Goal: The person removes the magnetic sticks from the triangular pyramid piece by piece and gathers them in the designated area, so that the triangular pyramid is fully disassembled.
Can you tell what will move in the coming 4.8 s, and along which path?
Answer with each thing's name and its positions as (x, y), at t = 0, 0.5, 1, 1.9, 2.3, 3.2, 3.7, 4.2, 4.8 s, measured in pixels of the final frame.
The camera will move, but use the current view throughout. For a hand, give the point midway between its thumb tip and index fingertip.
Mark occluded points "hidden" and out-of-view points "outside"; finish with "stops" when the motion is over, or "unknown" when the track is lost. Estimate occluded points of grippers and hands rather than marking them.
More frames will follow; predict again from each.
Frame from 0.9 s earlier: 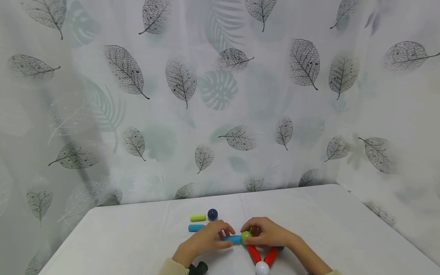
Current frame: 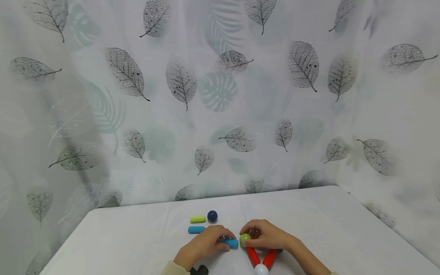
light blue magnetic stick: (230, 243) (219, 244) (204, 243) (195, 240) stops
lime green ball: (245, 240) (245, 240) (245, 240) (245, 240) (246, 240) (238, 243) (227, 246) (225, 248) (224, 251)
red magnetic stick: (256, 233) (256, 233) (256, 233) (256, 233) (256, 233) (252, 242) (242, 243) stops
red magnetic stick: (253, 256) (253, 256) (253, 256) (253, 256) (253, 256) (248, 256) (238, 259) (237, 261) (237, 263)
red magnetic stick: (269, 258) (269, 258) (269, 258) (269, 258) (269, 258) (264, 256) (253, 258) stops
dark blue ball: (279, 250) (279, 250) (279, 250) (279, 250) (279, 250) (263, 242) (254, 238) (251, 240) (250, 239)
white ball: (261, 270) (261, 270) (261, 270) (261, 270) (261, 270) (259, 270) (250, 271) stops
left hand: (234, 246) (224, 247) (209, 246) (199, 243) (202, 242) (209, 239) (219, 245) (230, 251) (228, 253)
right hand: (244, 239) (245, 239) (245, 239) (245, 239) (246, 238) (252, 243) (240, 246) (235, 247) (235, 245)

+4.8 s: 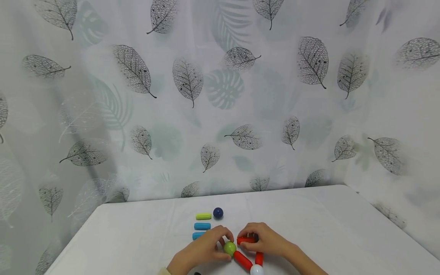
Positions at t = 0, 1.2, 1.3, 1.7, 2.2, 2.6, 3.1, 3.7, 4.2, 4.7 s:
lime green ball: (230, 248) (227, 247) (227, 248) (227, 249) (228, 252) (228, 252) (227, 253) (226, 243) (222, 229) (222, 226)
red magnetic stick: (259, 257) (260, 254) (261, 254) hidden hidden hidden hidden hidden (264, 243) (264, 243)
dark blue ball: (256, 238) hidden hidden hidden (265, 227) stops
white ball: (257, 270) (259, 265) (259, 264) (260, 264) (262, 262) (262, 262) (267, 263) stops
left hand: (234, 251) (234, 250) (234, 251) (233, 251) (234, 254) (233, 253) (232, 254) (231, 244) (227, 232) (228, 229)
right hand: (241, 243) (245, 249) (245, 249) (241, 254) (243, 256) (244, 256) (249, 259) stops

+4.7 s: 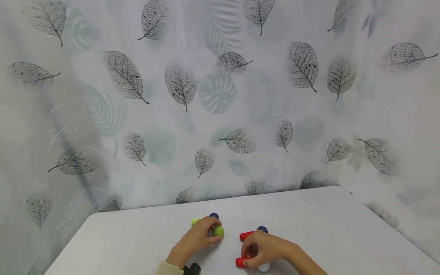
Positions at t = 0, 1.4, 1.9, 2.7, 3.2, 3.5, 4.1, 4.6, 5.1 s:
red magnetic stick: (247, 236) (247, 236) (247, 236) (244, 243) stops
red magnetic stick: (243, 262) (246, 262) (246, 262) (243, 273) stops
dark blue ball: (262, 230) (262, 230) (262, 230) (258, 237) stops
left hand: (223, 234) (224, 233) (220, 232) (231, 234) (226, 235) (221, 232) (218, 228) (200, 232) (200, 228)
right hand: (246, 262) (253, 232) (260, 231) (256, 238) stops

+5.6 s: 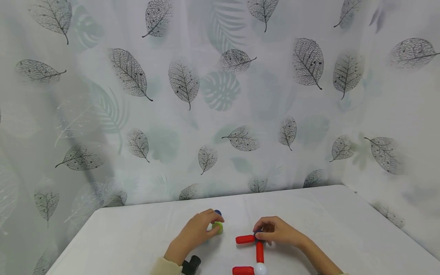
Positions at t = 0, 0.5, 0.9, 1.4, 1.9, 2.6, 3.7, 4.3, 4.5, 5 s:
red magnetic stick: (245, 239) (241, 241) (239, 244) (237, 245) (232, 247) (209, 248) (200, 252) (199, 255) (199, 255) hidden
red magnetic stick: (243, 270) (238, 274) outside hidden hidden hidden hidden outside outside outside
red magnetic stick: (260, 252) (255, 257) (253, 259) (253, 261) (254, 261) (255, 261) (255, 261) (253, 260) (252, 257) (252, 256)
dark blue ball: (258, 235) (254, 239) (252, 241) (251, 242) (252, 243) (251, 243) (252, 243) (252, 243) (251, 239) (249, 238)
white ball: (261, 270) (256, 272) (255, 274) outside hidden hidden (256, 274) stops
left hand: (223, 226) (244, 242) (245, 247) (246, 248) (240, 252) (217, 252) (206, 255) (209, 251) stops
right hand: (257, 235) (253, 236) (251, 240) (250, 241) (251, 241) (251, 242) (251, 241) (251, 240) (252, 238) (250, 234)

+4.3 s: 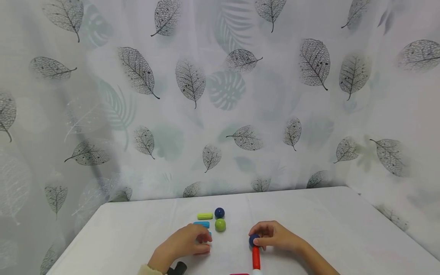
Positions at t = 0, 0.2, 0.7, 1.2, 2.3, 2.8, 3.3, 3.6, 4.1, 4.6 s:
red magnetic stick: (239, 274) (237, 272) (241, 273) (255, 273) (267, 270) stops
red magnetic stick: (256, 257) (255, 255) (255, 254) (254, 252) (247, 257) (245, 254) (249, 252) stops
dark blue ball: (254, 241) (254, 237) (252, 236) (246, 235) (231, 254) (231, 253) (228, 251) (225, 244) (222, 240) (222, 240)
white ball: (256, 273) (255, 271) (258, 271) (264, 269) (264, 261) (264, 261) (265, 257) stops
left hand: (212, 247) (213, 247) (214, 247) (217, 248) (237, 259) (237, 257) (234, 255) (231, 248) (227, 242) (228, 241)
right hand: (254, 238) (255, 236) (253, 232) (248, 231) (242, 253) (241, 253) (243, 247) stops

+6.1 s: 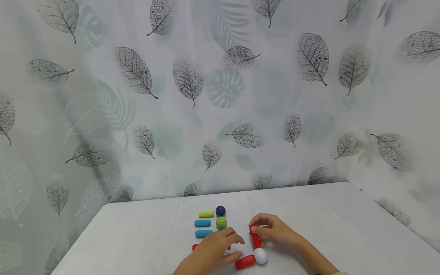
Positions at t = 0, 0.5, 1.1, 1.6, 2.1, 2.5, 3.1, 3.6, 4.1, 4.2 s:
red magnetic stick: (245, 262) (241, 264) (240, 263) (241, 262) (239, 266) (230, 270) (208, 265) (199, 261) stops
red magnetic stick: (255, 238) (252, 243) (249, 241) (254, 240) (253, 240) (252, 244) (252, 249) (250, 250) (243, 257) (242, 259)
white ball: (261, 256) (256, 261) (256, 258) (257, 260) (258, 261) (259, 264) (262, 264) (263, 264) (259, 266) (259, 266)
left hand: (245, 251) (249, 268) (247, 265) (247, 265) (244, 267) (235, 271) (213, 269) (205, 264) (209, 263) (210, 264)
right hand: (253, 229) (251, 234) (255, 253) (256, 258) (257, 258) (258, 262) (259, 265) (258, 265) stops

